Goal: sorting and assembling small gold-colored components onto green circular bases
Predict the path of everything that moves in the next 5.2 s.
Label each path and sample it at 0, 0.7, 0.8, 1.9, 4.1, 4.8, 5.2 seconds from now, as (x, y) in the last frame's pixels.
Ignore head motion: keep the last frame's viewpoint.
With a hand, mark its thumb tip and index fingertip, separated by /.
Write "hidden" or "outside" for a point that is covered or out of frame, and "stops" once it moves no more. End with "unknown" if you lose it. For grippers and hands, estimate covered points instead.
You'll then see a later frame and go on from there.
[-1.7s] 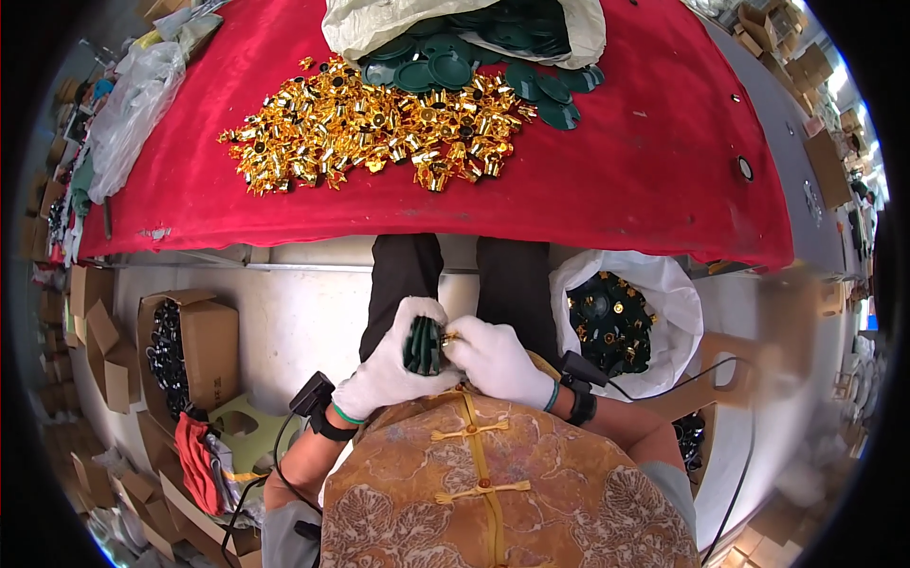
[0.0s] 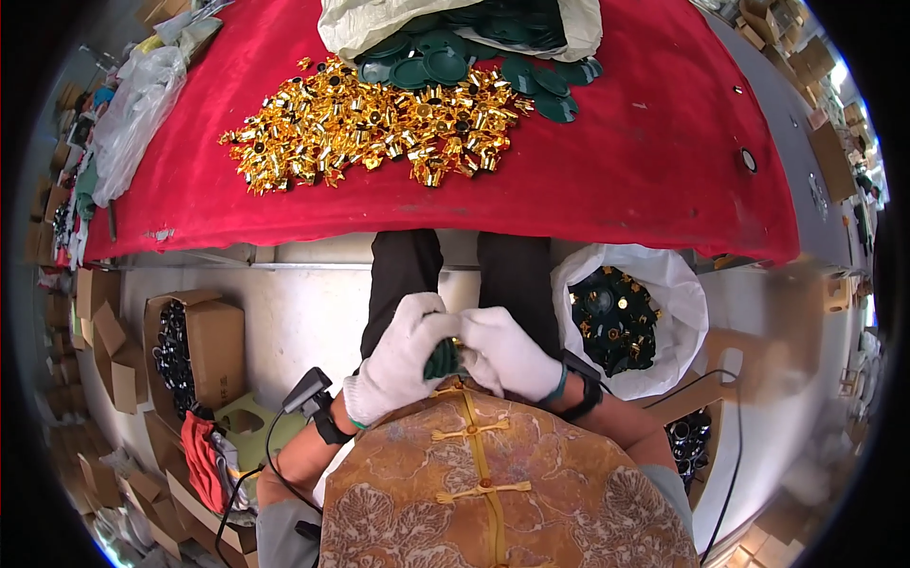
stack of green circular bases: (442, 359) (446, 356) (444, 354) (423, 339) (443, 331) (448, 326) (422, 332)
left hand: (448, 358)/(452, 322) (456, 348)/(455, 316) (457, 348)/(455, 317) (456, 383)/(454, 318) (470, 364)/(454, 306) (459, 349)/(461, 300) (428, 339)/(433, 295)
right hand: (449, 329)/(454, 349) (456, 325)/(462, 344) (457, 325)/(464, 349) (449, 367)/(446, 334) (463, 325)/(459, 329) (616, 305)/(634, 273) (488, 182)/(489, 160)

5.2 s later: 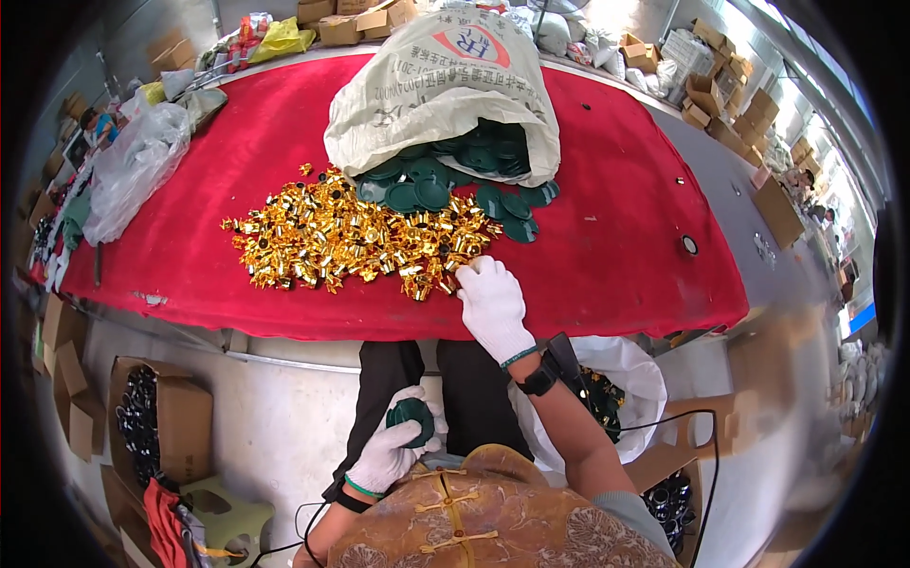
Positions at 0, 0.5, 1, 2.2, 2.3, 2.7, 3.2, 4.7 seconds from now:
stack of green circular bases: (409, 422) (418, 383) (406, 377) (405, 398) (407, 399) (410, 402) (414, 406) (420, 419)
small gold component: (471, 266) (489, 285) (438, 378) (442, 392) (447, 392) (449, 397) (444, 405) (446, 420)
left hand: (416, 427)/(418, 391) (432, 388)/(428, 350) (444, 399)/(413, 339) (435, 423)/(418, 361) (440, 424)/(424, 364) (452, 432)/(424, 368) (462, 435)/(426, 369) (455, 448)/(434, 395)
right hand: (462, 294)/(463, 276) (487, 293)/(492, 276) (451, 385)/(435, 364) (445, 405)/(429, 379) (446, 405)/(436, 380) (448, 406)/(436, 384) (450, 411)/(439, 392) (449, 429)/(434, 398)

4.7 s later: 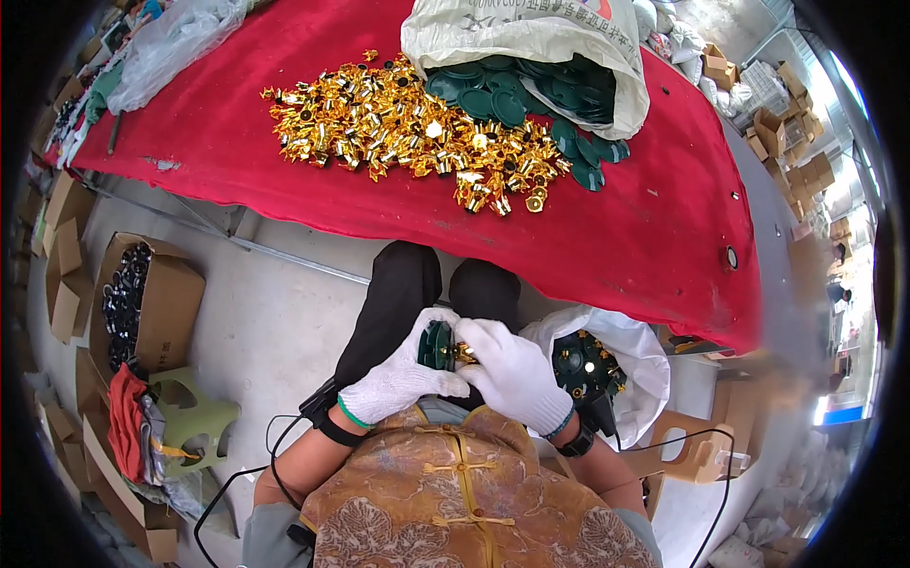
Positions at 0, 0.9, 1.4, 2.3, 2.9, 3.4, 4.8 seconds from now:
stack of green circular bases: (437, 346) (430, 359) (429, 362) (424, 365) (420, 367) (418, 370) (409, 360)
small gold component: (465, 354) (448, 363) (445, 364) (440, 366) (442, 375) (438, 382) (428, 365)
left hand: (468, 389)/(459, 323) (455, 384)/(449, 348) (449, 367)/(452, 357) (457, 388)/(445, 355) (457, 409)/(439, 355) (440, 407)/(435, 351) (436, 395)/(427, 341)
right hand: (464, 365)/(459, 326) (453, 380)/(447, 360) (449, 380)/(445, 356) (445, 365)/(443, 357) (434, 387)/(437, 363) (433, 399)/(435, 360) (432, 384)/(427, 350)

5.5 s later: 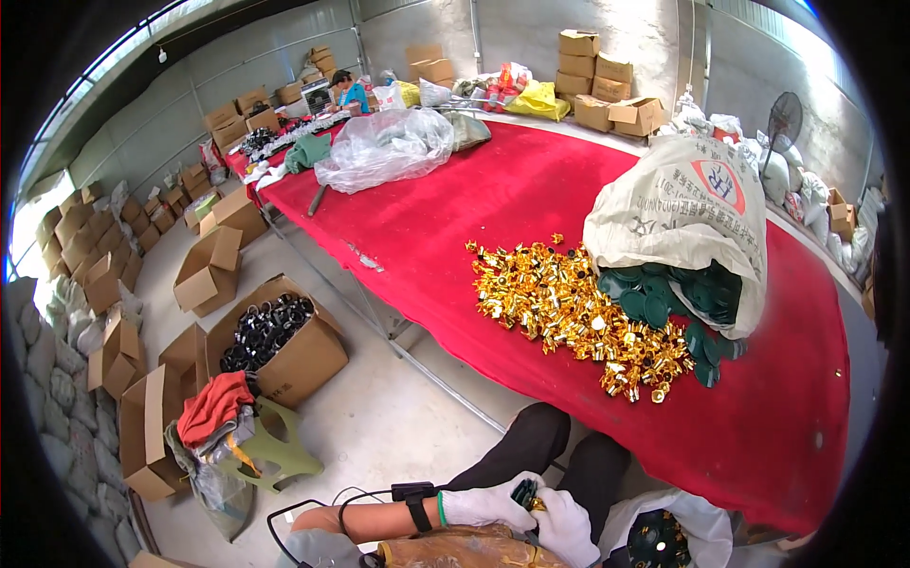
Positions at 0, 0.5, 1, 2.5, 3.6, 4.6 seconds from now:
stack of green circular bases: (523, 494) (528, 508) (519, 504) (513, 499) (513, 500) (500, 494)
small gold component: (537, 504) (534, 504) (530, 504) (526, 507) (527, 508) (511, 505)
left hand: (533, 523)/(542, 492) (534, 528)/(543, 497) (526, 506)/(543, 485) (521, 530)/(537, 489) (520, 527)/(537, 489) (505, 524)/(523, 488)
right hand: (536, 510)/(539, 491) (537, 511)/(536, 522) (529, 504)/(526, 503) (517, 515)/(529, 500) (517, 516)/(529, 502) (507, 514)/(522, 500)

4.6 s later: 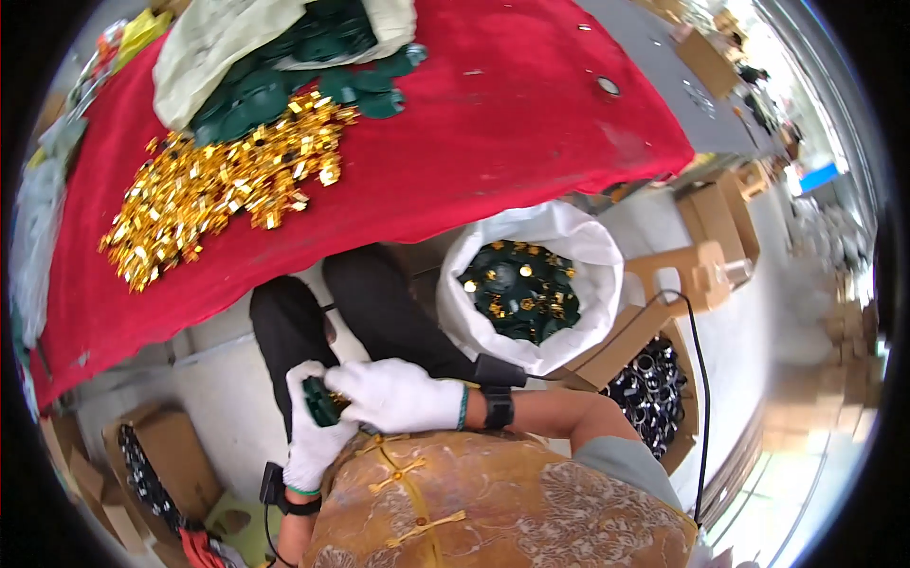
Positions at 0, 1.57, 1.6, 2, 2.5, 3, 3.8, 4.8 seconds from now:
stack of green circular bases: (320, 400) (353, 403) (355, 400) (350, 409) (366, 392) (346, 364) (309, 346) (326, 364)
small gold component: (338, 399) (367, 389) (371, 389) (373, 401) (384, 374) hidden hidden hidden
small gold component: (330, 173) (330, 173) (330, 173) (330, 173) (330, 173) (330, 173) (348, 296) (344, 345)
left hand: (360, 413)/(326, 375) (370, 411)/(354, 382) (377, 405)/(361, 376) (386, 411)/(356, 377) (408, 414)/(373, 361) (367, 375)/(355, 343) (372, 375)/(303, 309) (387, 397)/(327, 326)
right hand: (346, 409)/(341, 384) (366, 410)/(371, 402) (374, 405)/(378, 400) (379, 415)/(364, 390) (385, 382)/(384, 375) (398, 224)/(409, 174) (364, 304)/(348, 285) (359, 351)/(343, 340)

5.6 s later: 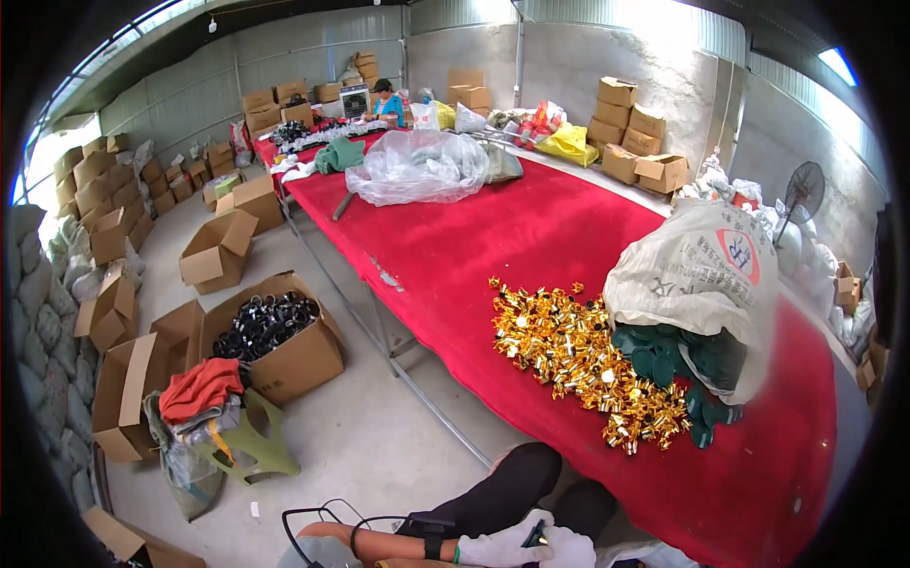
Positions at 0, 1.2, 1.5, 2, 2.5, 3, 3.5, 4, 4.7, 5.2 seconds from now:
stack of green circular bases: (533, 535) (536, 531) (537, 530) (530, 528) (525, 520) (510, 535) (511, 533) (510, 527) (508, 534) (510, 545)
small gold component: (543, 541) hidden hidden (535, 534) (527, 538) (518, 541) (520, 537) (523, 532) (529, 539) hidden
left hand: (553, 560)/(556, 528) (541, 523)/(536, 548) (551, 538)/(547, 519) (544, 539)/(540, 513) (536, 539)/(537, 520) (527, 517)/(530, 530) (529, 504)/(533, 528) (527, 496)/(533, 527) (527, 500)/(533, 535) (527, 514)/(529, 551)
right hand: (539, 544)/(540, 540) (526, 551)/(532, 541) (545, 534)/(535, 533) (543, 530)/(531, 539) (517, 535)/(527, 531) (507, 542)/(524, 533) (506, 541)/(529, 528) (512, 540)/(534, 522) (510, 546)/(540, 521) (508, 558)/(523, 547)

